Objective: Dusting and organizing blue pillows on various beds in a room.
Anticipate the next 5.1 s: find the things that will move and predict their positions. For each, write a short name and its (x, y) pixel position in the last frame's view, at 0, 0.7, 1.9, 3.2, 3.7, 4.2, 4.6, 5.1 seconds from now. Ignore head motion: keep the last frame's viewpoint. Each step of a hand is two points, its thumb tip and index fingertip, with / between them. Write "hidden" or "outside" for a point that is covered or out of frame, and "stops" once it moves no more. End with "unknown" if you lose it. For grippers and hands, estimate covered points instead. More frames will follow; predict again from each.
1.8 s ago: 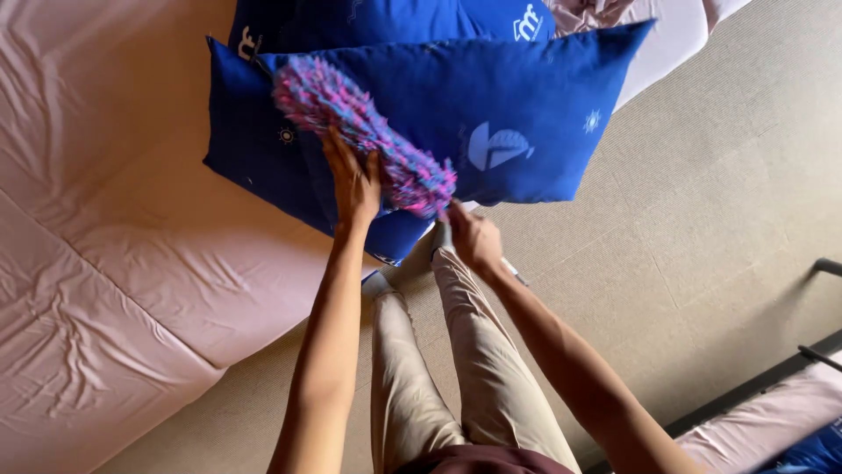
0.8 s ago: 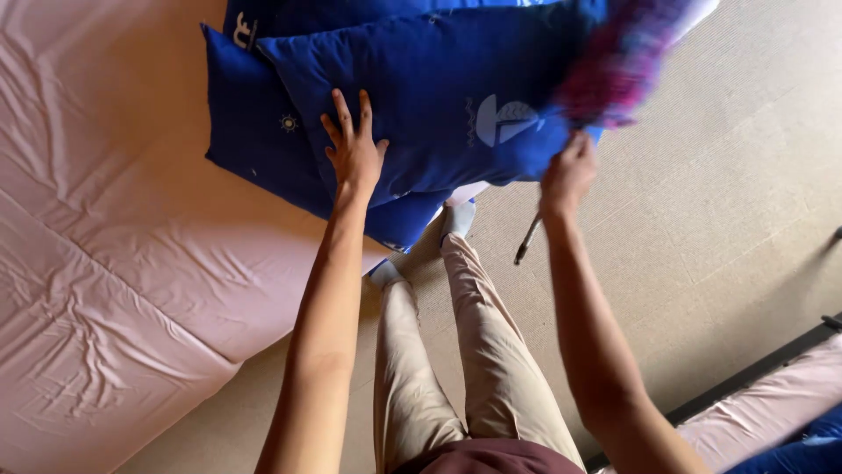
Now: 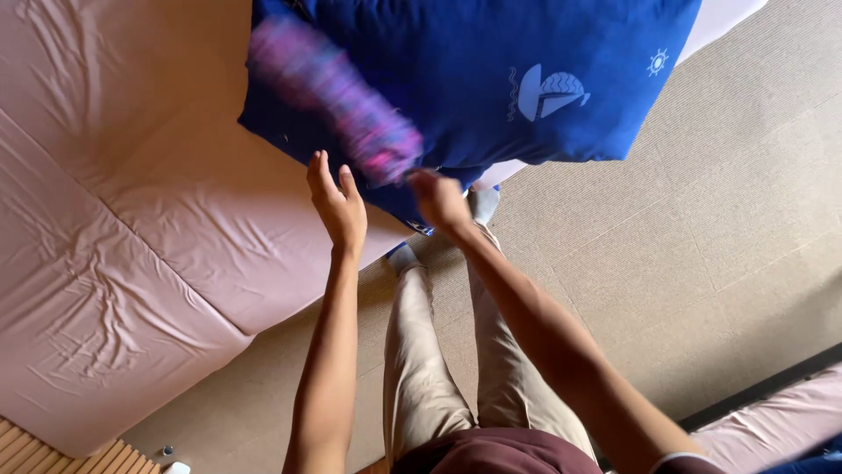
pink and blue fluffy duster: (342, 103) (370, 123) (526, 66) (557, 122) (653, 127) outside (459, 314) (769, 127)
blue pillow with nautical print: (487, 79) (482, 78) (453, 98) (448, 151) (430, 177) (436, 425) (423, 404) (277, 321)
left hand: (346, 167)/(326, 149) (361, 144)/(357, 139) (346, 152)/(346, 153) (481, 109)/(447, 56) (468, 188)/(459, 151) (304, 384)/(316, 380) (211, 343)/(207, 291) outside/(94, 220)
right hand: (425, 180)/(418, 179) (448, 228)/(450, 223) (540, 162)/(540, 160) (543, 221)/(543, 220) (586, 243)/(593, 229) (716, 403)/(709, 402) (516, 401)/(521, 404) (504, 270)/(531, 283)

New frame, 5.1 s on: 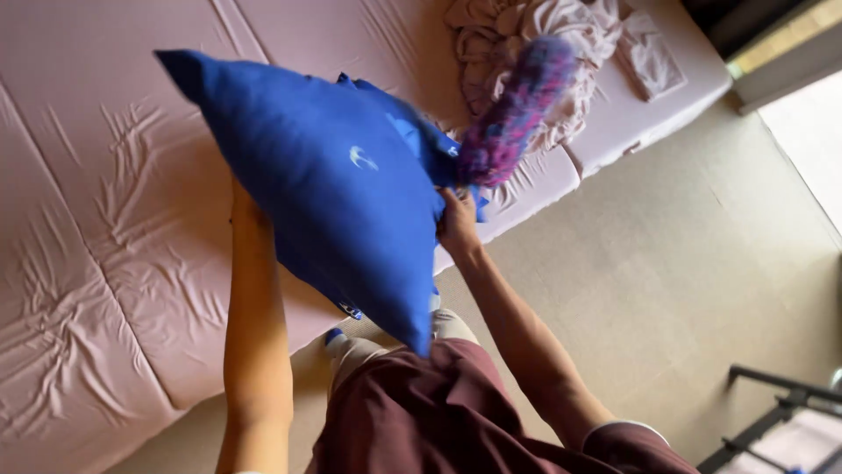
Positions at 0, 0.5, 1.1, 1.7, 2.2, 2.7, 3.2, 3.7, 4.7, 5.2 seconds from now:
pink and blue fluffy duster: (516, 112) (399, 129) (494, 94) (404, 108) (427, 98) (480, 97) (477, 91) (496, 74) (408, 97) (378, 109)
blue pillow with nautical print: (329, 191) (364, 174) (374, 144) (370, 143) (368, 151) (376, 162) (375, 158) (394, 139) (375, 123) (381, 147)
left hand: (237, 141)/(265, 134) (317, 222)/(300, 227) (316, 163)/(311, 168) (290, 171)/(298, 174) (296, 180)/(308, 182) (300, 195)/(309, 201) (297, 199)/(283, 189) (371, 128)/(351, 112) (344, 145)/(343, 147) (344, 113)/(304, 111)
right hand: (438, 188)/(451, 195) (411, 200)/(421, 199) (487, 140)/(485, 143) (392, 163)/(392, 172) (417, 139)/(425, 154) (467, 145)/(465, 153) (465, 136)/(465, 147) (476, 109)/(469, 125) (422, 148)/(417, 160) (403, 161)/(407, 165)

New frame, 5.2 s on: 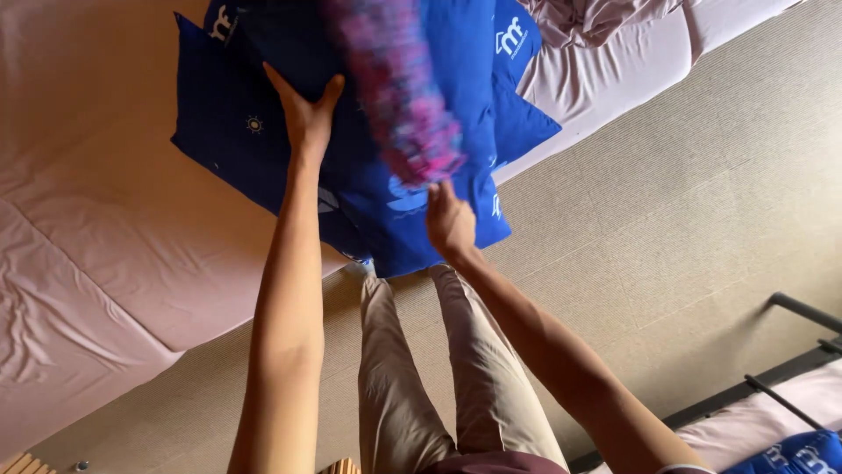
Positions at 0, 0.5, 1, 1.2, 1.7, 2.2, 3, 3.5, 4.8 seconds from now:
pink and blue fluffy duster: (395, 90) (485, 54) (464, 41) (364, 101) (333, 89) (435, 54) (341, 146) (672, 180) outside
blue pillow with nautical print: (395, 138) (392, 133) (390, 121) (377, 120) (384, 59) (367, 79) (379, 82) (501, 132) outside
left hand: (334, 84)/(264, 71) (335, 92)/(281, 95) (325, 84)/(295, 85) (262, 91)/(269, 96) (330, 202)/(293, 206) (339, 159)/(314, 137) (336, 167)/(318, 142) (311, 168)/(328, 149) outside
right hand: (433, 186)/(437, 187) (479, 135)/(474, 147) (467, 119)/(462, 136) (423, 204)/(425, 223) (397, 183)/(407, 197) (440, 144)/(441, 154) (444, 200)/(449, 193) (584, 232)/(567, 239) outside

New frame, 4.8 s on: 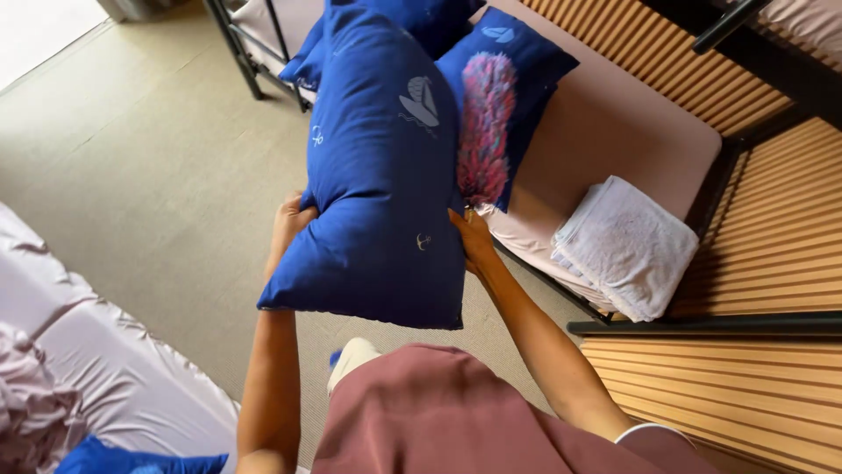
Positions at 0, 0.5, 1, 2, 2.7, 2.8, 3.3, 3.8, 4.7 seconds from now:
pink and blue fluffy duster: (487, 132) (488, 30) (500, 50) (341, 98) outside outside outside outside outside
blue pillow with nautical print: (382, 178) (387, 33) (420, 12) (374, 224) (374, 224) (374, 224) hidden hidden hidden
left hand: (318, 223)/(326, 210) (327, 105)/(330, 97) (346, 77)/(341, 84) (270, 240)/(271, 235) outside outside outside outside outside
right hand: (443, 205)/(455, 218) (435, 84)/(454, 93) (452, 86)/(465, 97) (398, 162)/(404, 180) (310, 442)/(319, 433) outside/(311, 467) outside outside outside

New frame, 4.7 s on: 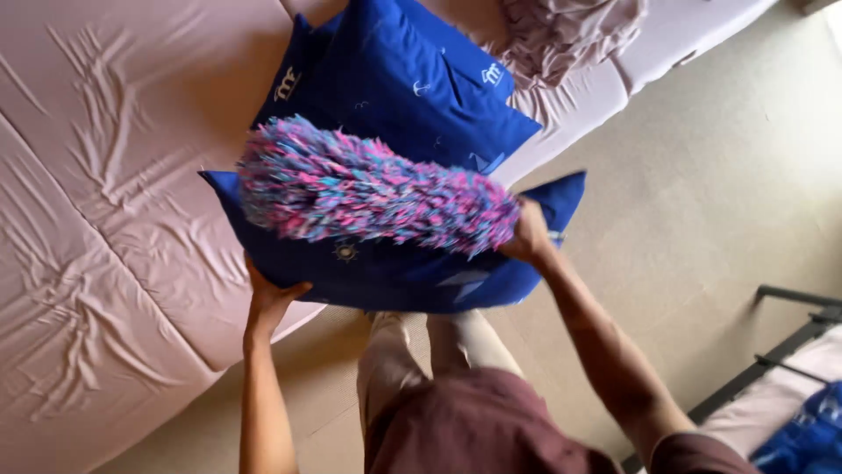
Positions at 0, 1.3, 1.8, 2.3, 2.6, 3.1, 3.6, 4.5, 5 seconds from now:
pink and blue fluffy duster: (382, 191) (530, 27) (514, 57) (421, 82) (310, 176) (334, 203) (332, 194) (486, 54) (435, 72)
blue pillow with nautical print: (395, 257) (379, 131) (391, 128) (405, 118) (395, 116) (388, 111) (374, 107) (344, 132) (385, 117)
left hand: (319, 280)/(252, 243) (309, 175)/(310, 181) (320, 162)/(331, 171) (326, 181)/(349, 167) (365, 173)/(362, 176) (369, 190)/(359, 192) (328, 148)/(337, 153) (294, 200)/(287, 195) (395, 137)/(360, 116)
right hand: (477, 226)/(499, 222) (520, 97)/(515, 112) (494, 113)/(492, 125) (428, 144)/(426, 160) (418, 198)/(431, 206) (431, 195)/(439, 205) (434, 190)/(443, 199) (473, 114)/(470, 136) (478, 132)/(487, 132)

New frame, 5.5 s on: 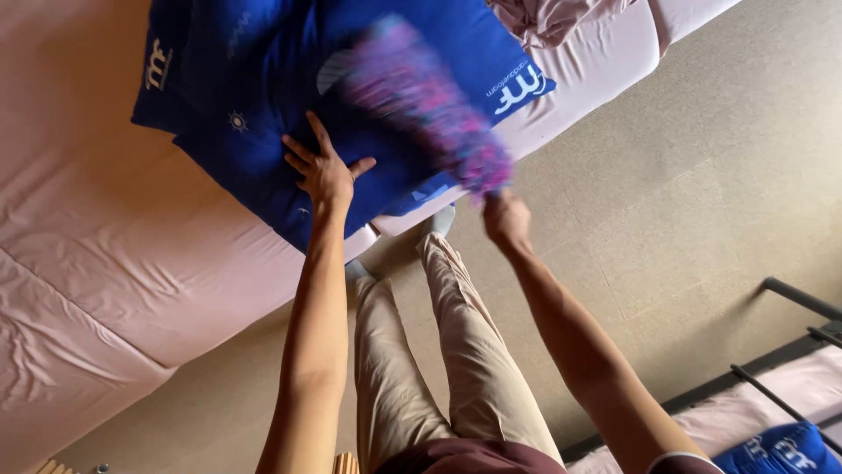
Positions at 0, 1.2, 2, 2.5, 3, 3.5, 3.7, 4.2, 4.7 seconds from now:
pink and blue fluffy duster: (428, 108) (330, 90) (317, 154) (359, 80) (619, 9) (436, 81) (339, 100) (111, 265) (309, 156)
blue pillow with nautical print: (349, 112) (373, 111) (398, 95) (403, 91) (397, 112) (372, 181) (339, 235) (427, 191) (358, 89)
left hand: (375, 160)/(310, 119) (399, 180)/(355, 173) (345, 193)/(329, 174) (363, 196)/(336, 164) (346, 199)/(318, 170) (418, 221)/(335, 200) (388, 286)/(259, 261) (281, 268)/(275, 239) (290, 180)/(254, 188)
right hand: (479, 196)/(487, 205) (388, 194)/(400, 209) (391, 193)/(391, 203) (427, 167)/(435, 176) (572, 39)/(581, 44) (424, 217)/(430, 218) (377, 291)/(392, 286) (339, 362)/(383, 343) (402, 229)/(413, 231)

